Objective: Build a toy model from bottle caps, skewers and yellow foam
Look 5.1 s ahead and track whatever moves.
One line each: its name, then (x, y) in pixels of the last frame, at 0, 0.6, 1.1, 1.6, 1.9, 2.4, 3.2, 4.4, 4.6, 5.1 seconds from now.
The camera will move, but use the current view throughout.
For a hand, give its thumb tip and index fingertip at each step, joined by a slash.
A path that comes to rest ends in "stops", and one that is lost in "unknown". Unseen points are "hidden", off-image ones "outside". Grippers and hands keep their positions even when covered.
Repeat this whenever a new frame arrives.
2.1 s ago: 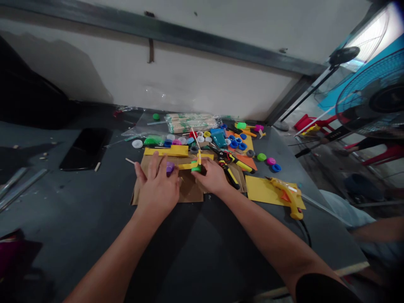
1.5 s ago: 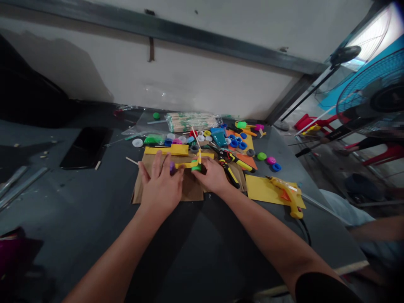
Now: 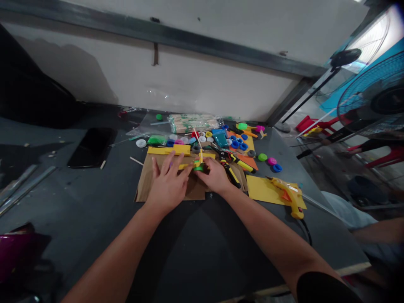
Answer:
left hand: (186, 178)/(193, 167) (180, 177)/(185, 171) (184, 179)/(190, 169) (187, 180)/(195, 167) (186, 179)/(192, 169) (186, 180)/(194, 169) (182, 178)/(188, 168) (187, 180)/(195, 164) (190, 182)/(199, 166) (183, 181)/(190, 168)

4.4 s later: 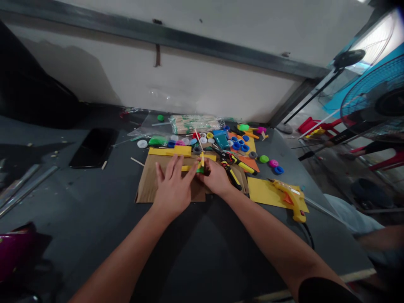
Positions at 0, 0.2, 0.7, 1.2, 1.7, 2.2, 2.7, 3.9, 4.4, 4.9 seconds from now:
yellow foam toy with green and purple caps: (189, 168) (189, 168) (187, 168) (188, 165) (186, 167) (182, 161) (189, 164) (182, 166) stops
left hand: (187, 181)/(196, 164) (191, 183)/(200, 166) (184, 181)/(190, 169) (169, 168)/(171, 160) (175, 174)/(173, 161) (177, 172)/(170, 166) (191, 184)/(184, 165) (169, 173)/(167, 161) (169, 170)/(167, 159) (152, 166)/(155, 154)
right hand: (198, 173)/(197, 161) (199, 172)/(196, 160) (197, 173)/(197, 160) (198, 170)/(199, 159) (196, 170)/(196, 158) (209, 164)/(204, 156) (185, 175)/(192, 170) (194, 153)/(193, 145) (202, 138)/(198, 132) (202, 145)/(202, 147)

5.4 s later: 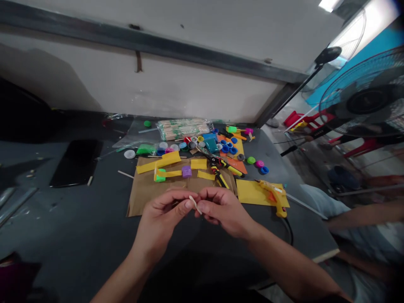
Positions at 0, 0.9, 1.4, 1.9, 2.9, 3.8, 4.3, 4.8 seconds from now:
short wooden stick: (196, 205) (197, 146) (194, 142) hidden hidden hidden hidden hidden
wooden skewer: hidden hidden hidden hidden (144, 121) (154, 137) (159, 160) (159, 160)
wooden skewer: hidden hidden hidden (191, 158) (184, 157) (193, 145) (180, 123) (143, 114)
wooden skewer: (188, 147) (188, 147) (188, 147) (188, 147) (188, 147) (188, 147) (188, 147) (199, 146)
left hand: (193, 201)/(193, 196) (164, 146)/(162, 159) (151, 145)/(154, 145) (152, 141)/(158, 138) (147, 118)/(147, 123) (155, 136)/(157, 134) (164, 134)/(169, 137) (138, 124)/(145, 126)
right hand: (195, 205)/(196, 208) (200, 148)/(199, 150) (196, 145)/(197, 146) (197, 147)/(198, 147) (188, 156)/(188, 156) (209, 143)/(208, 144) (193, 117)/(189, 122) unknown

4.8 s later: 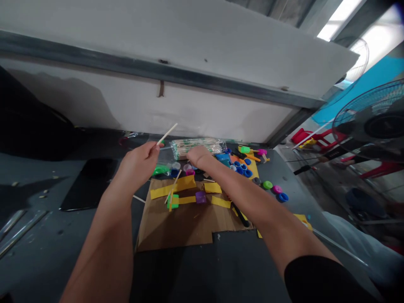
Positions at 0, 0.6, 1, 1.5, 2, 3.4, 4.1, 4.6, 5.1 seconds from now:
wooden skewer: (164, 137) (226, 157) (220, 168) (212, 182) (229, 211) (216, 210) (163, 156) (164, 162) (167, 161)
wooden skewer: (227, 173) (246, 177) (236, 205) (214, 185) stops
left hand: (159, 149)/(164, 149) (229, 174)/(230, 176) (228, 179)/(235, 178) (220, 195)/(223, 197) (232, 230)/(234, 224) (214, 228)/(216, 224) (165, 164)/(167, 157) (163, 167)/(167, 162) (167, 167)/(169, 164)

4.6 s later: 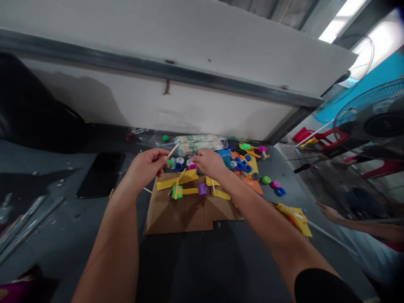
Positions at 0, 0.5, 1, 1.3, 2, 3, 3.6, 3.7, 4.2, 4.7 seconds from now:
wooden skewer: (169, 155) (172, 154) (174, 157) (183, 162) (182, 164) (155, 149) (185, 155) (192, 158) (198, 149) (194, 147)
left hand: (169, 159)/(171, 155) (172, 159)/(173, 157) (173, 162)/(175, 160) (182, 167)/(182, 166) (186, 160)/(179, 157) (160, 148)/(159, 150) (192, 152)/(187, 155) (198, 155)/(192, 157) (212, 166)/(207, 170) (209, 161)/(203, 161)
right hand: (194, 163)/(192, 164) (210, 170)/(210, 172) (205, 166)/(204, 167) (203, 162)/(200, 156) (202, 179)/(203, 183) (199, 172)/(198, 173) (210, 170)/(211, 172) (207, 173)/(208, 176) (209, 171)/(210, 173) (207, 175)/(210, 176)

